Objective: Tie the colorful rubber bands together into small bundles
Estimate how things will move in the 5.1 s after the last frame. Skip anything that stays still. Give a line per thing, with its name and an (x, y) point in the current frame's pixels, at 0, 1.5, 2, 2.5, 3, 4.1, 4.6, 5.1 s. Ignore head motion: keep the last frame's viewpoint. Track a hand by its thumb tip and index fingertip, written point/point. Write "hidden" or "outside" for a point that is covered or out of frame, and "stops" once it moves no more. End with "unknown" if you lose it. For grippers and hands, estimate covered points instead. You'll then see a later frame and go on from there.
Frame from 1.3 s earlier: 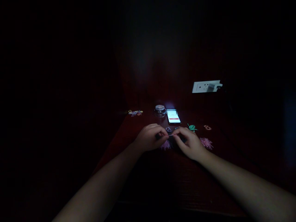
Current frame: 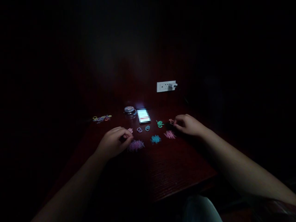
pale green rubber band: hidden hidden hidden (105, 125) (137, 134) (140, 136) stops
left hand: (131, 136)/(131, 137) (102, 133)/(102, 130) (104, 125)/(101, 123) (105, 125)/(106, 124) (134, 135)/(131, 130) (138, 137)/(137, 131) (137, 140)/(137, 134) (135, 137)/(135, 132)
right hand: (174, 125)/(173, 126) (149, 124)/(151, 126) (141, 143)/(143, 147) (142, 139)/(145, 142) (140, 140)/(139, 136) (142, 139)/(141, 138) stops

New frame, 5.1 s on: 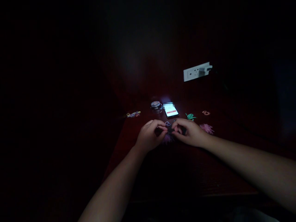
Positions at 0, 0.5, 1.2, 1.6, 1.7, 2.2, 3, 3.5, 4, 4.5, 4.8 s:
left hand: (165, 131)/(165, 127) (166, 131)/(166, 126) (168, 135)/(170, 128) (165, 133)/(168, 127) (165, 132)/(167, 127) (165, 132)/(166, 127) (165, 133)/(167, 129) (171, 136)/(169, 135) (167, 133)/(167, 132) stops

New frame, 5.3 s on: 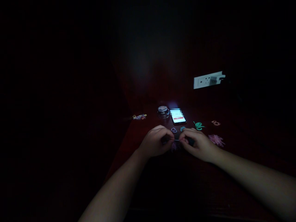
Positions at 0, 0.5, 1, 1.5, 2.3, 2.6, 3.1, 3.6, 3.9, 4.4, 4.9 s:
left hand: (173, 141)/(174, 139) (173, 141)/(173, 139) (172, 141)/(174, 139) (167, 140)/(169, 137) (166, 144)/(170, 138) (166, 145)/(171, 138) (167, 145)/(172, 139) (166, 145)/(172, 139) (161, 136)/(165, 133) (140, 129)/(141, 127) (145, 121)/(145, 118)
right hand: (182, 141)/(183, 143) (182, 141)/(182, 144) (182, 142)/(182, 144) (182, 143)/(182, 144) (182, 143)/(182, 145) (182, 143)/(182, 145) (181, 142)/(182, 145) (181, 143)/(182, 145) (181, 144)/(180, 145) (178, 152)/(165, 141) (180, 148)/(167, 137)

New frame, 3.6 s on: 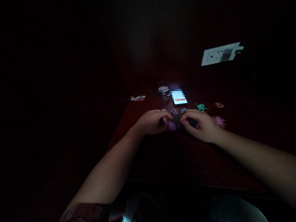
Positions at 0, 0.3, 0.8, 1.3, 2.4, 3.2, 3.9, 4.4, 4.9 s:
orange-pink rubber band: hidden hidden hidden hidden (176, 117) (176, 121) (174, 128) (176, 128) (178, 121)
left hand: (166, 126)/(172, 120) (161, 117)/(165, 114) (139, 110)/(140, 109) (144, 103)/(144, 100) (178, 120)/(174, 118) (173, 125)/(174, 123) (171, 129)/(172, 127) (173, 131)/(174, 130) (176, 123)/(175, 124)
right hand: (183, 124)/(183, 126) (181, 125)/(181, 125) (177, 133)/(165, 122) (180, 129)/(167, 118) (179, 116)/(174, 117) (178, 121)/(180, 124) (177, 132)/(179, 135) (177, 132)/(182, 135) (180, 124)/(184, 128)

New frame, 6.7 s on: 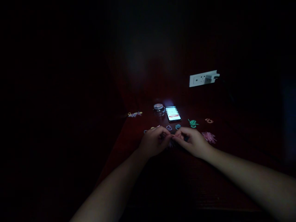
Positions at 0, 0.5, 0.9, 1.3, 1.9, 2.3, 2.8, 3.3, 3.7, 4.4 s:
orange-pink rubber band: (172, 136) (172, 135) (172, 136) (173, 136) (173, 135) (173, 135) (182, 119) (217, 115) (210, 117) (204, 121)
right hand: (173, 137)/(176, 140) (174, 138)/(175, 139) (174, 137)/(176, 140) (174, 136)/(176, 138) (175, 137)/(176, 139) (175, 137)/(177, 139) (186, 121)/(186, 123) (219, 117)/(218, 117) (211, 119)/(211, 118) (210, 125)/(202, 121)

